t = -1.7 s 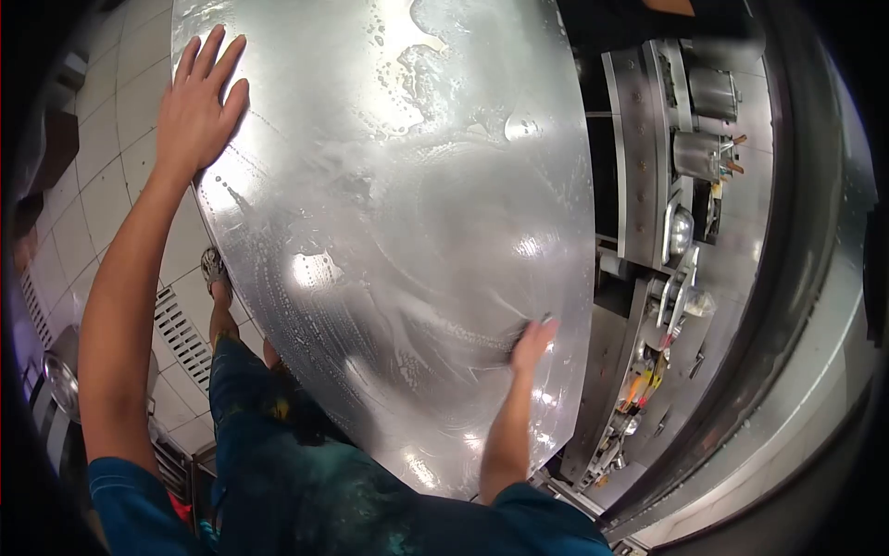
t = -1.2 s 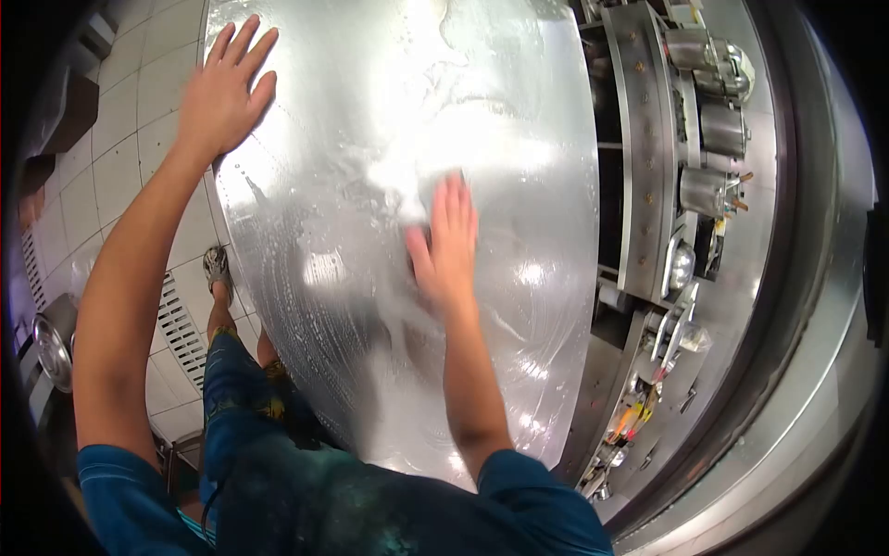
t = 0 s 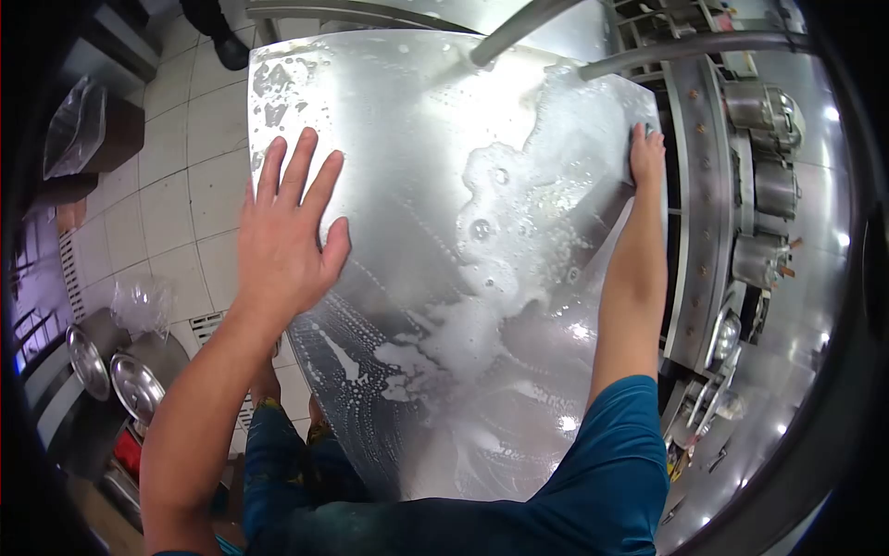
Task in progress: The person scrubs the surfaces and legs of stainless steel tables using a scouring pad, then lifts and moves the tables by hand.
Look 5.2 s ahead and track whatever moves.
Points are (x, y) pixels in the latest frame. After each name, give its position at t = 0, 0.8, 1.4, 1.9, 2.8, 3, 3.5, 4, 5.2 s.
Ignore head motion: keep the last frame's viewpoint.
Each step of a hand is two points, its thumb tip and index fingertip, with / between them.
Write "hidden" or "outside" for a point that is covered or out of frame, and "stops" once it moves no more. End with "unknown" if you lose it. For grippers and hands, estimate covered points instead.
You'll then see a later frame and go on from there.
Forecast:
dark scouring pad: (643, 136) (554, 250) (442, 532) (435, 552) outside outside outside outside (554, 541)
left hand: (327, 224)/(336, 154) (339, 206)/(339, 138) (346, 190)/(346, 128) (373, 256)/(381, 216) (459, 468)/(468, 448) (485, 489)/(502, 475) (491, 553)/(508, 549) outside outside
right hand: (635, 125)/(654, 129) (512, 256)/(565, 239) (431, 519)/(461, 522) (424, 542)/(449, 546) outside outside outside outside (553, 541)/(555, 532)

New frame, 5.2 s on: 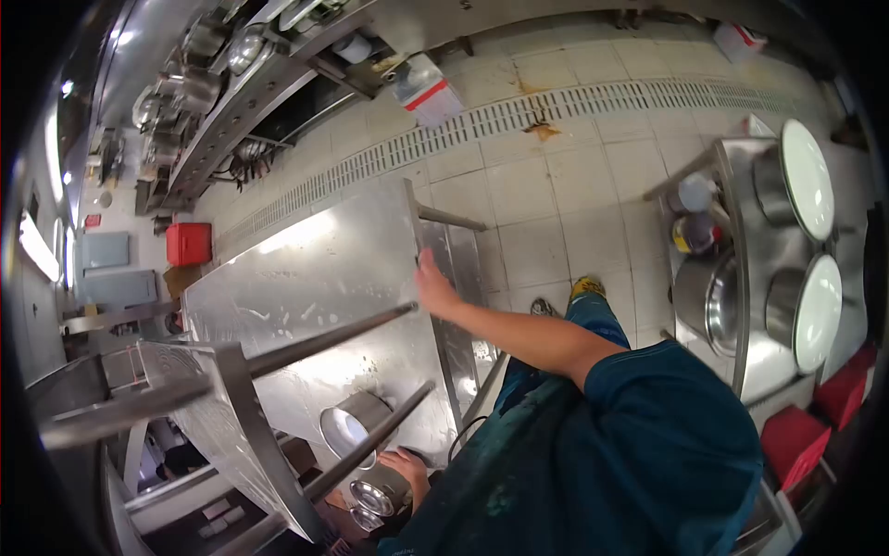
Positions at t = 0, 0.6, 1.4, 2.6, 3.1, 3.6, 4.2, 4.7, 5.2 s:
dark scouring pad: (420, 264) (342, 223) (313, 243) (338, 323) hidden hidden hidden hidden hidden
left hand: (400, 447)/(378, 449) (436, 401)/(421, 416) (341, 229)/(335, 247) (336, 313)/(341, 339) (263, 267)/(264, 290) (305, 367)/(316, 386) (292, 295)/(294, 317) (235, 321)/(241, 342) (231, 261)/(227, 282)
right hand: (414, 271)/(421, 250) (359, 246)/(341, 247) (302, 175)/(302, 183) (314, 94)/(321, 94) (278, 110)/(283, 110) (282, 116)/(288, 114) (278, 114)/(285, 112) (291, 92)/(295, 92) (262, 113)/(266, 111)

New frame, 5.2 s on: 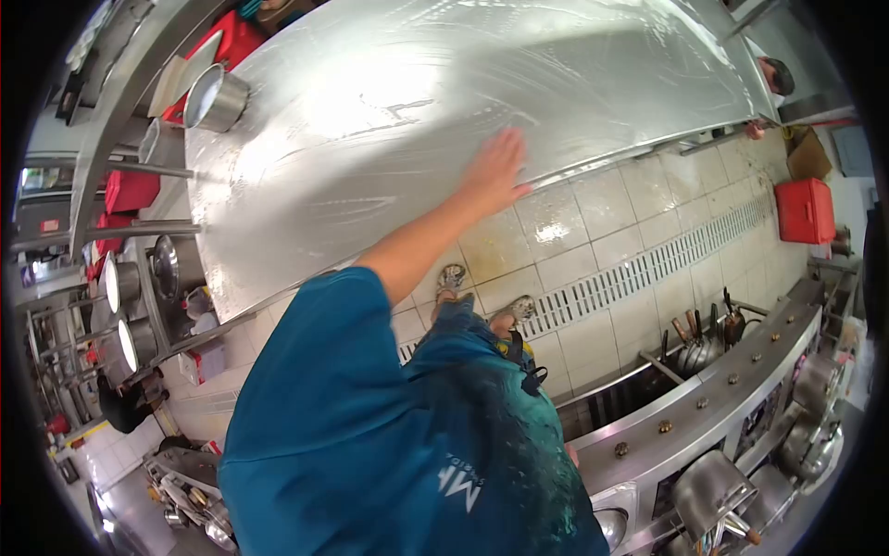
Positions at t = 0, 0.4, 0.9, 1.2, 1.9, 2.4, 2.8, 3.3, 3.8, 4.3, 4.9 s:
dark scouring pad: hidden hidden hidden (620, 123) (736, 117) (760, 119) (756, 140) (749, 165) (741, 189) (726, 128) (717, 140)
left hand: (529, 182)/(520, 135) (243, 263)/(230, 259) (423, 164)/(400, 134) (619, 140)/(611, 103) (730, 126)/(732, 101) (751, 123)/(758, 107) (684, 136)/(685, 109) (726, 132)/(732, 109) (743, 203)/(740, 185) (694, 131)/(697, 101) (681, 119)/(694, 101)
right hand: (569, 441)/(563, 441) (568, 388)/(560, 389) (514, 438)/(505, 436) (560, 424)/(551, 420) (590, 402)/(583, 398) (680, 384)/(668, 383) (689, 376)/(680, 374) (739, 297)/(732, 296) (738, 184)/(728, 179) (713, 127)/(725, 123) (713, 138)/(714, 130)

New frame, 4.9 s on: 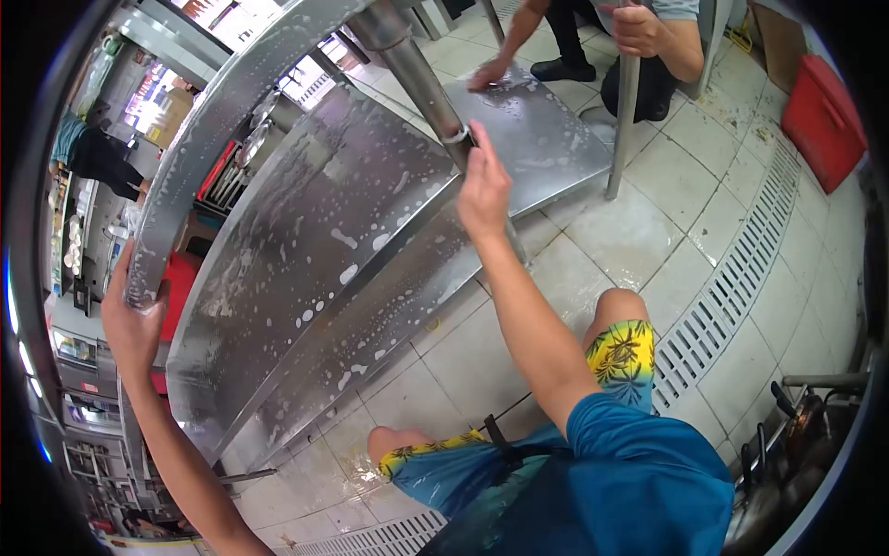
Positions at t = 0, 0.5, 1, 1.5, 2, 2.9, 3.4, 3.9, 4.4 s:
dark scouring pad: (471, 142) (445, 126) (511, 181) (513, 219) (523, 240) (522, 242) (512, 222) (509, 219) (497, 210)
left hand: (154, 288)/(130, 241) (154, 288)/(129, 241) (153, 287)/(127, 249) (121, 297)/(97, 277) (114, 298)/(103, 289) (119, 294)/(99, 286) (115, 295)/(102, 286) (114, 293)/(98, 288) (106, 298)/(91, 297)
right hand: (474, 147)/(478, 123) (450, 142)/(438, 102) (501, 182)/(489, 153) (512, 224)/(509, 224) (521, 243)/(522, 232) (521, 241)/(523, 232) (510, 230)/(516, 218) (506, 220)/(517, 212) (500, 214)/(513, 201)

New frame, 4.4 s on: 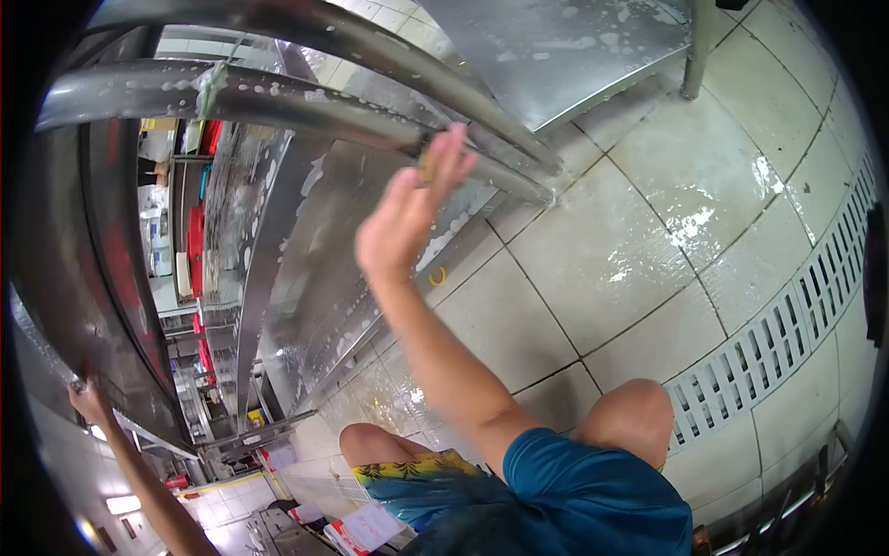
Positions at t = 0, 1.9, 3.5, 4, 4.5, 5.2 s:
dark scouring pad: (431, 160) (251, 181) hidden hidden hidden (443, 158)
right hand: (432, 169)/(468, 133) (267, 192)/(233, 171) unknown

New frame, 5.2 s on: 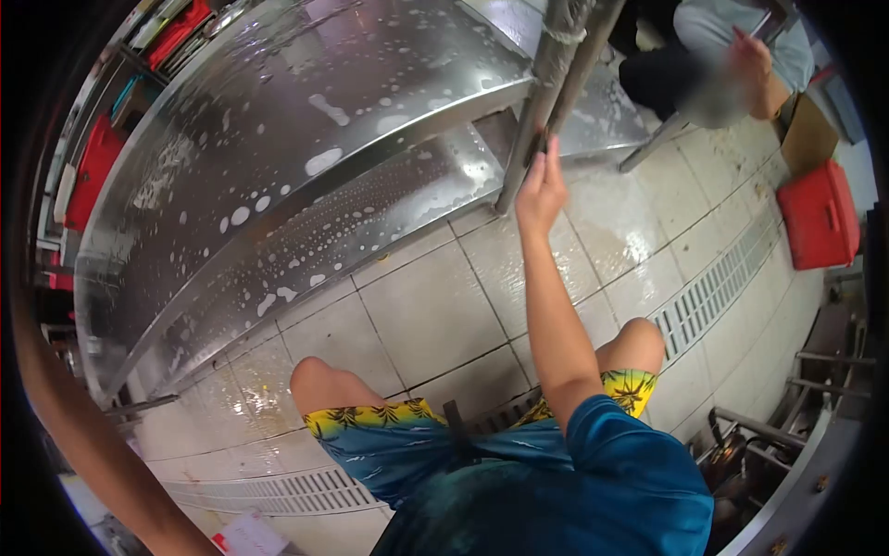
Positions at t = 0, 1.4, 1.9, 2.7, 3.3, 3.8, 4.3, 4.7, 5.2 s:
dark scouring pad: (542, 147) (428, 218) (393, 250) (501, 195) (477, 217) (652, 95) outside outside (662, 33)
small stainless steel table: (604, 90) (604, 90) (604, 90) (604, 90) (604, 90) (604, 90) (604, 90) (604, 90) (709, 28)
right hand: (541, 157)/(552, 139) (406, 230)/(412, 207) (379, 270)/(373, 246) (491, 189)/(490, 199) (458, 205)/(454, 210) (656, 114)/(644, 102) outside outside (654, 33)/(635, 9)

